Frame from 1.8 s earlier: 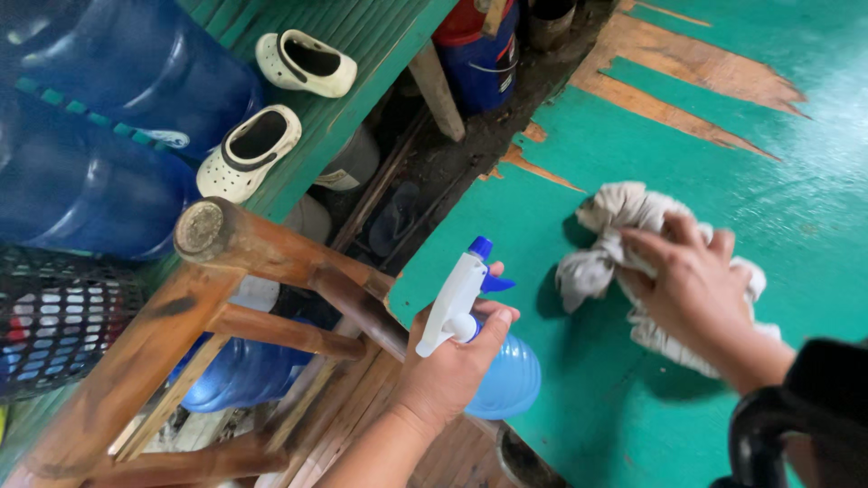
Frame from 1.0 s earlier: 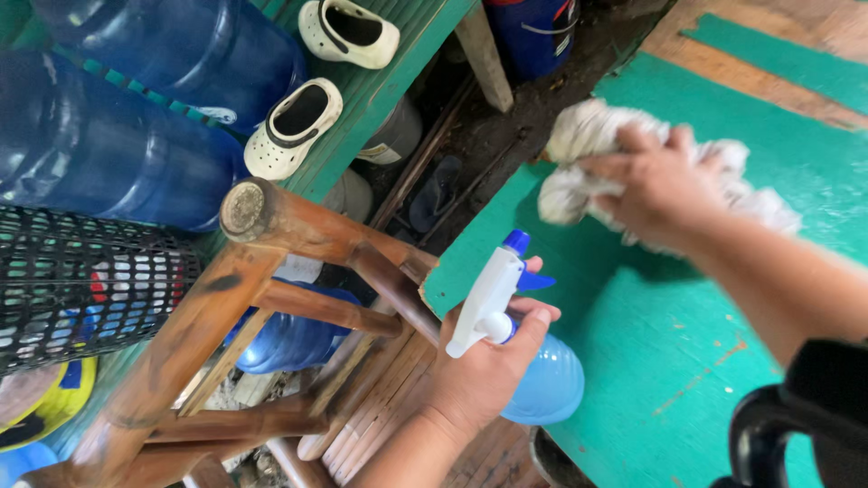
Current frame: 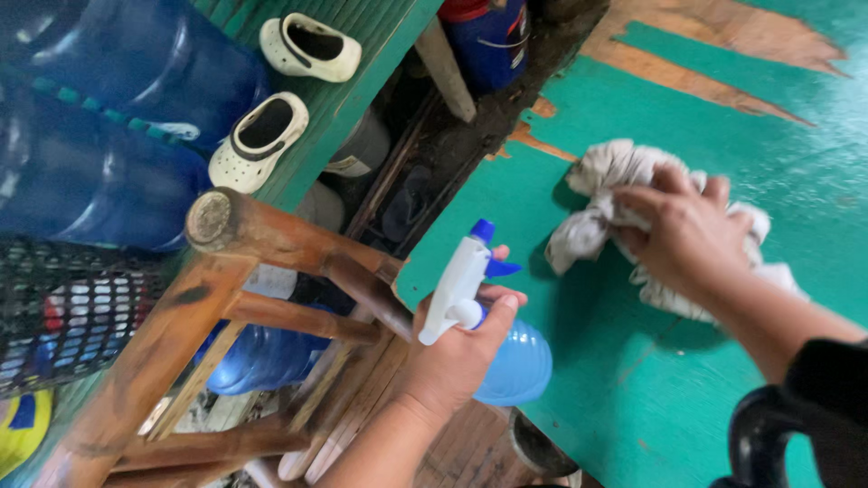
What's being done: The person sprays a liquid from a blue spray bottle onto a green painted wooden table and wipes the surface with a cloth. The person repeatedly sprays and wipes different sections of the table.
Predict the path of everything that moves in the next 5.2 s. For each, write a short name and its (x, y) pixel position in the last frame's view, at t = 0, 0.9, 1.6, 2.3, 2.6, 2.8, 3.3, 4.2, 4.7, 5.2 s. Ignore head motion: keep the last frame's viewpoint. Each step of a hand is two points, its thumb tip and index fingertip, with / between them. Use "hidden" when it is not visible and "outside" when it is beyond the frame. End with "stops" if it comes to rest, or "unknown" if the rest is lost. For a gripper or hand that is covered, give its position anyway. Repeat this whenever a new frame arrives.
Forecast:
blue spray bottle: (491, 332) (510, 326) (511, 331) (518, 327) (516, 330) (513, 334) (518, 327) (516, 322) (507, 333) (510, 326)
off-white cloth: (662, 228) (672, 220) (804, 276) (837, 276) (730, 337) (694, 368) (804, 239) (764, 274) (651, 376) (680, 258)
left hand: (510, 298)/(503, 256) (529, 291)/(523, 247) (529, 300)/(521, 256) (538, 297)/(534, 252) (538, 305)/(533, 255) (535, 311)/(528, 261) (540, 299)/(538, 253) (541, 298)/(543, 248) (535, 315)/(533, 260) (535, 308)/(530, 256)
right hand: (613, 239)/(613, 200) (631, 249)/(629, 207) (770, 283)/(788, 240) (794, 294)/(813, 247) (693, 370)/(692, 323) (664, 402)/(656, 340) (781, 251)/(799, 212) (716, 291)/(729, 247) (607, 408)/(592, 353) (656, 270)/(649, 219)

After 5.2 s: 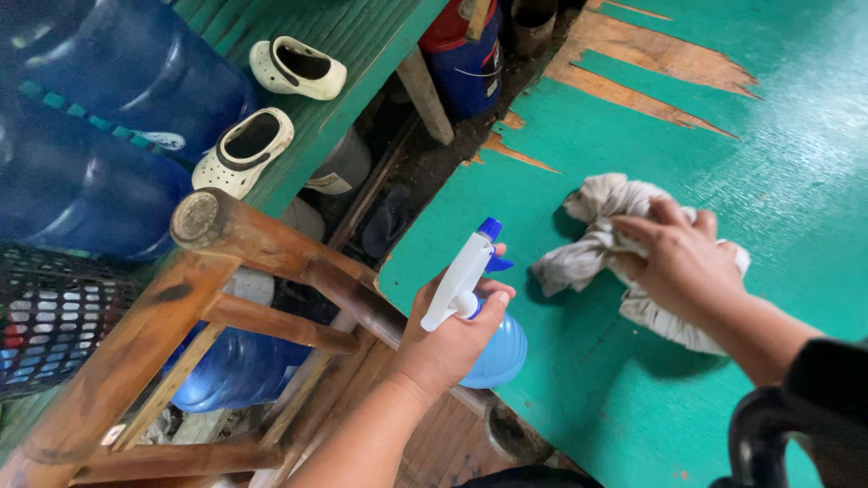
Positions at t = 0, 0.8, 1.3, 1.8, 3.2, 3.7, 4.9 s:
blue spray bottle: (481, 314) (460, 302) (447, 298) (431, 294) (471, 325) (477, 370) (420, 383)
off-white cloth: (637, 258) (633, 343) (619, 320) (602, 314) (684, 319) (704, 341) (697, 301)
left hand: (504, 296)/(500, 249) (486, 272)/(477, 281) (443, 238)/(443, 235) (422, 244)/(411, 212) (489, 280)/(500, 238) (506, 326)/(512, 306) (448, 334)/(454, 310)
right hand: (617, 269)/(610, 223) (618, 386)/(603, 331) (588, 341)/(573, 290) (581, 347)/(561, 300) (666, 330)/(663, 285) (691, 357)/(691, 311) (674, 297)/(671, 258)

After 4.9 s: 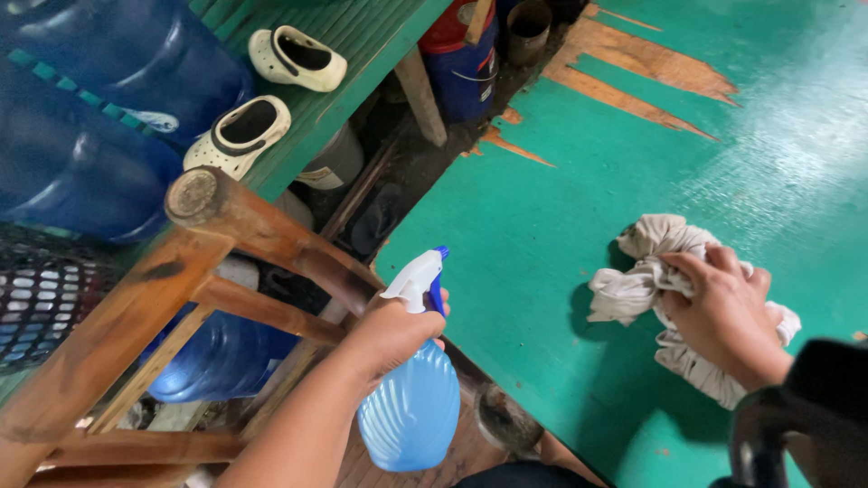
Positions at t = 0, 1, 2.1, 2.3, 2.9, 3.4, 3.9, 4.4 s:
blue spray bottle: (412, 369) (408, 270) (391, 298) (381, 291) (388, 295) (415, 322) (481, 295) (474, 283)
off-white cloth: (685, 298) (589, 186) (542, 211) (536, 178) (501, 238) (544, 338) (661, 287) (707, 247)
left hand: (442, 320)/(449, 297) (423, 242)/(420, 196) (406, 279)/(402, 229) (395, 276)/(390, 224) (404, 282)/(404, 232) (432, 306)/(431, 249) (502, 281)/(504, 226) (490, 266)/(490, 221)
right hand: (662, 294)/(661, 256) (558, 206)/(539, 175) (518, 227)/(495, 204) (513, 186)/(494, 162) (467, 269)/(440, 248) (514, 371)/(487, 348) (634, 306)/(625, 266) (681, 250)/(684, 208)

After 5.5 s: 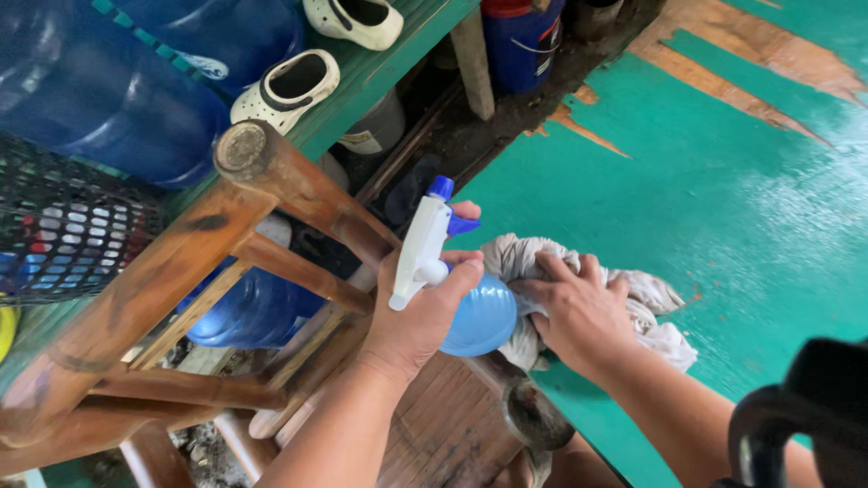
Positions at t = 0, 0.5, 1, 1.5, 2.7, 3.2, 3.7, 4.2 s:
blue spray bottle: (457, 285) (443, 270) (449, 270) (446, 279) (441, 274) (487, 341) (563, 403) (748, 412)
off-white cloth: (576, 304) (563, 232) (649, 213) (583, 285) (551, 256) (645, 346) (738, 461) (826, 455)
left hand: (479, 266)/(471, 213) (465, 251)/(458, 197) (471, 251)/(468, 199) (465, 262)/(463, 213) (464, 254)/(460, 203) (517, 326)/(520, 262) (601, 395)/(624, 336) (804, 405)/(819, 335)
right hand: (539, 322)/(511, 286) (533, 247)/(502, 217) (620, 217)/(627, 179) (543, 310)/(533, 273) (508, 288)/(472, 258) (601, 366)/(593, 318) (701, 480)/(722, 429) (777, 462)/(783, 401)

